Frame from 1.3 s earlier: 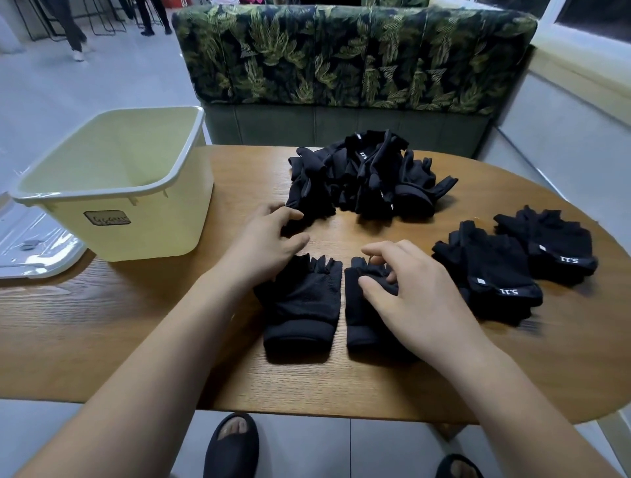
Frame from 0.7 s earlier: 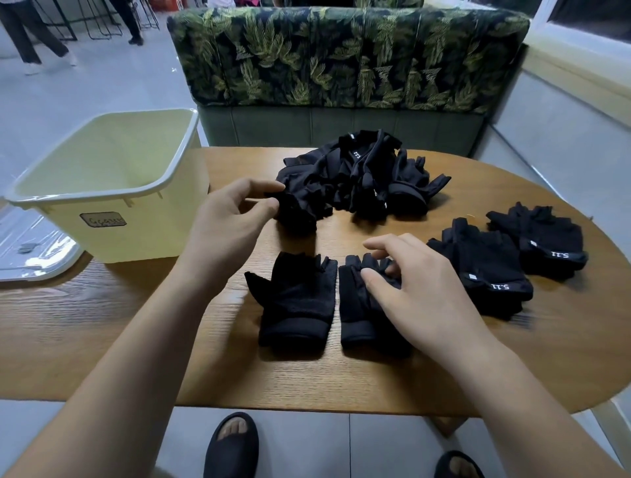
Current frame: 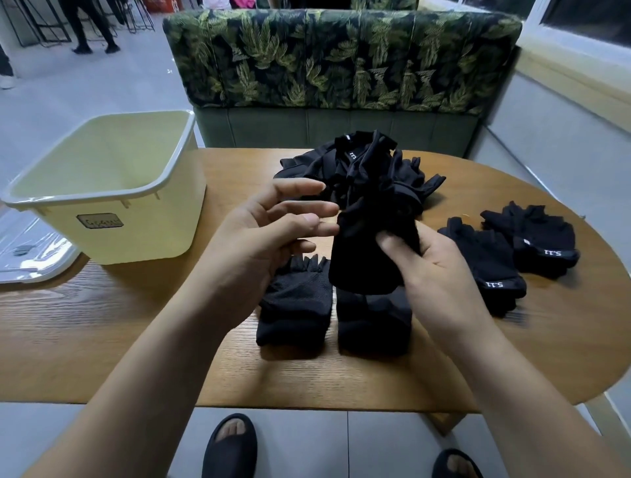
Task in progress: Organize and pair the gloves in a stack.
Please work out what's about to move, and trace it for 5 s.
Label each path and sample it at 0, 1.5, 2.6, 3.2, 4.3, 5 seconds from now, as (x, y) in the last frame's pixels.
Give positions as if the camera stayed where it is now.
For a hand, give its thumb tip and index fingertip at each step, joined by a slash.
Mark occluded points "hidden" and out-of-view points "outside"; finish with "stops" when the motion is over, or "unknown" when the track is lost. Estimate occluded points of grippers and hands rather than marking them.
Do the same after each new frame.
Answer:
black fingerless glove: (373, 241) (366, 248) (199, 292) (200, 284) stops
black fingerless glove: (365, 192) (365, 192) (365, 192) (362, 187) (384, 210) (386, 230)
left hand: (312, 224)/(320, 197) (313, 242)/(316, 223) (177, 261)/(183, 254) (237, 245)/(237, 246) (313, 218)/(323, 242) (331, 241)/(332, 218)
right hand: (383, 236)/(365, 234) (397, 235)/(401, 239) (338, 244)/(337, 239) (359, 187)/(371, 183) (416, 192)/(421, 200) (412, 242)/(406, 243)

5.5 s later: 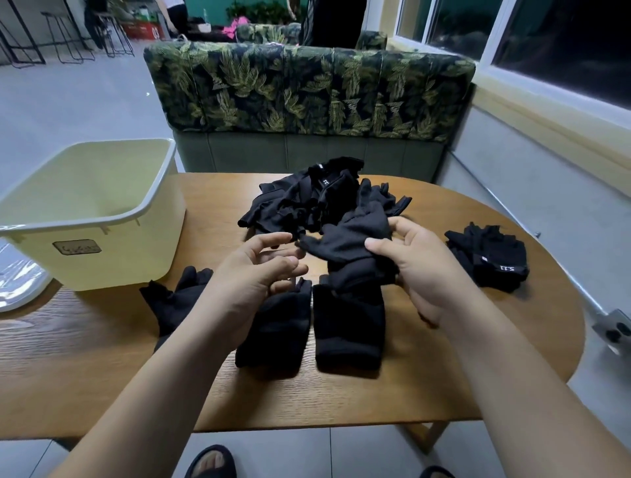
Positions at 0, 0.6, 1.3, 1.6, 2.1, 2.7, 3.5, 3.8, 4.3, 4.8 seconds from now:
black fingerless glove: (355, 251) (379, 248) (379, 248) (379, 248) (379, 248) (379, 248) (379, 248) (379, 248) (379, 248) hidden
black fingerless glove with logo: (380, 199) (380, 199) (380, 199) (369, 201) (389, 190) (346, 252) (366, 276) (373, 288) (390, 236) (382, 243)
left hand: (293, 262)/(292, 240) (311, 266)/(312, 257) (299, 259)/(305, 252) (297, 257)/(303, 252) (295, 254)/(300, 249) (318, 242)/(328, 239) (326, 261)/(330, 268) (337, 278)/(326, 280) (347, 230)/(350, 211) (345, 231)/(345, 219)
right hand: (370, 244)/(364, 231) (398, 222)/(397, 209) (356, 224)/(371, 216) (370, 217)/(373, 214) (404, 172)/(402, 182) (376, 266)/(358, 252) (376, 275)/(365, 254) (380, 286)/(370, 267) (400, 242)/(393, 227) (386, 241)/(389, 214)

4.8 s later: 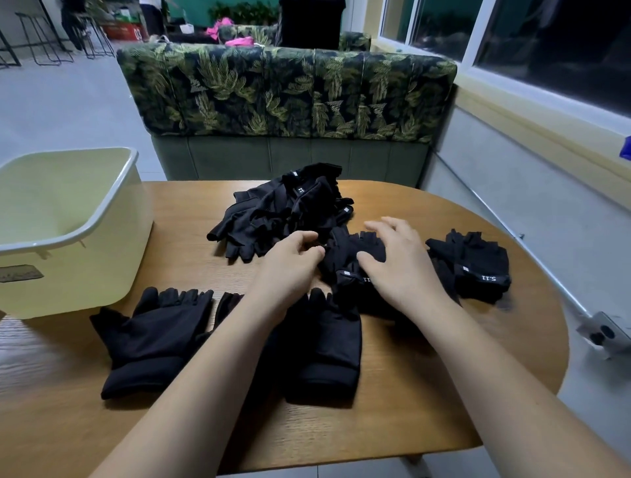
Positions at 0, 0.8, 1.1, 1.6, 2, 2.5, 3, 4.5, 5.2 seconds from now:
black fingerless glove with logo: (353, 261) (345, 263) (368, 250) stops
black fingerless glove with logo: (320, 205) (320, 205) (320, 205) (303, 206) (321, 215) (306, 276) (310, 273) (272, 228) (309, 270)
left hand: (318, 245)/(320, 231) (338, 276)/(340, 266) (298, 259)/(305, 251) (251, 245)/(265, 238) (254, 240)/(267, 231) (292, 242)/(301, 244) (295, 248)/(288, 241) (253, 239)/(259, 207) (314, 279)/(316, 262)
right hand: (362, 254)/(366, 225) (352, 257)/(352, 253) (312, 212)/(324, 222) (303, 199)/(317, 210) (338, 199)/(337, 205) (342, 265)/(329, 267) (362, 263)/(362, 253) (332, 279)/(332, 266) (343, 271)/(342, 261)

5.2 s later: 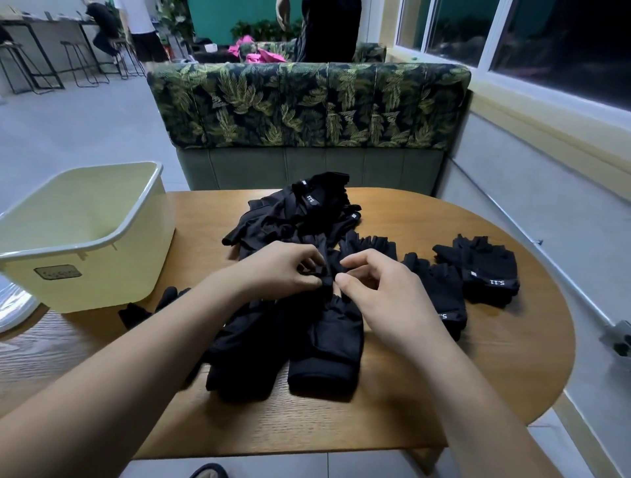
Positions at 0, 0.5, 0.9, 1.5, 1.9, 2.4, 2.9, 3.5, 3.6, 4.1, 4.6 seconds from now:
black fingerless glove with logo: (320, 194) (320, 194) (327, 198) (333, 204) (352, 267) (332, 280) (287, 274) (286, 283) (303, 280) (360, 290) (324, 332)
left hand: (318, 281)/(322, 265) (294, 196)/(290, 188) (308, 193)/(298, 192) (311, 192)/(305, 187) (353, 293)/(357, 280) (312, 274)/(308, 272) (278, 253)/(269, 267) (257, 249)/(249, 256) (263, 255)/(258, 260) (277, 275)/(280, 265) (296, 312)/(288, 285)
right hand: (342, 272)/(342, 264) (355, 267)/(353, 258) (349, 267)/(349, 257) (368, 250)/(360, 249) (362, 240)/(332, 261) (355, 248)/(323, 259) (323, 258)/(296, 264) (315, 279)/(308, 266) (340, 275)/(338, 252) (385, 277)/(379, 253) (358, 316)/(360, 284)

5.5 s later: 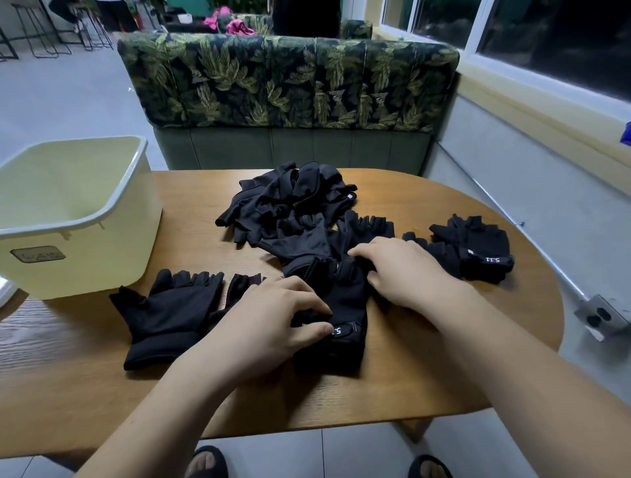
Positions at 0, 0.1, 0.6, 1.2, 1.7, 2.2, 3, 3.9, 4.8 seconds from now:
black fingerless glove with logo: (363, 237) (364, 237) (382, 209) (392, 213) stops
black fingerless glove with logo: (301, 244) (301, 244) (301, 244) (301, 244) (301, 244) (301, 244) (305, 253) (313, 311) (320, 317)
black fingerless glove with logo: (337, 306) (345, 305) (345, 305) (349, 323) (419, 337) (520, 347) (520, 332) stops
black fingerless glove: (330, 363) (330, 363) (330, 363) (342, 374) (429, 389) (553, 399) hidden hidden hidden
stacked pair of black gloves: (436, 256) (436, 256) (436, 256) (436, 256) (436, 256) (446, 255) (444, 244) stops
left hand: (336, 322)/(334, 308) (337, 322)/(337, 307) (356, 325)/(355, 305) (334, 329)/(335, 324) (403, 349)/(407, 333) (493, 366)/(491, 336) (337, 311)/(338, 292) (271, 302)/(269, 285) (263, 289)/(261, 282)
right hand: (375, 265)/(348, 247) (377, 258)/(349, 244) (390, 230)/(375, 217) (345, 300)/(353, 274) (402, 289)/(389, 261) (460, 250)/(442, 248) (335, 272)/(327, 259) (310, 288)/(313, 280) (295, 188)/(307, 175)

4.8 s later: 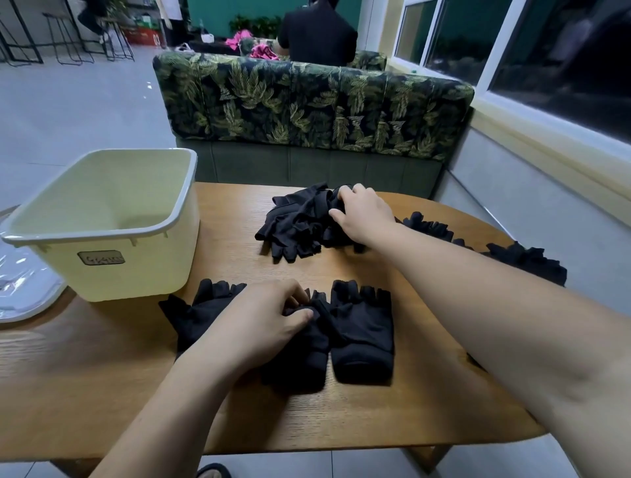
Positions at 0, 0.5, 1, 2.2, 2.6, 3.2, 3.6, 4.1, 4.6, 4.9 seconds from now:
black fingerless glove: (345, 219) (347, 220) (375, 232) (366, 282) (440, 316) (448, 339) (439, 336) stops
left hand: (312, 306)/(308, 299) (314, 304)/(310, 298) (318, 284)/(316, 282) (342, 255)/(336, 254) (389, 310)/(385, 315) (397, 348)/(394, 326) (388, 328)/(388, 316) (335, 292)/(338, 287) (327, 285)/(327, 282) (323, 281)/(324, 281)
right hand: (332, 209)/(342, 196) (352, 203)/(347, 206) (398, 195)/(391, 198) (393, 283)/(381, 285) (442, 283)/(450, 263) (426, 323)/(424, 291) (415, 342)/(413, 306) (375, 251)/(375, 251) (360, 243)/(365, 239) (365, 234)/(364, 234)

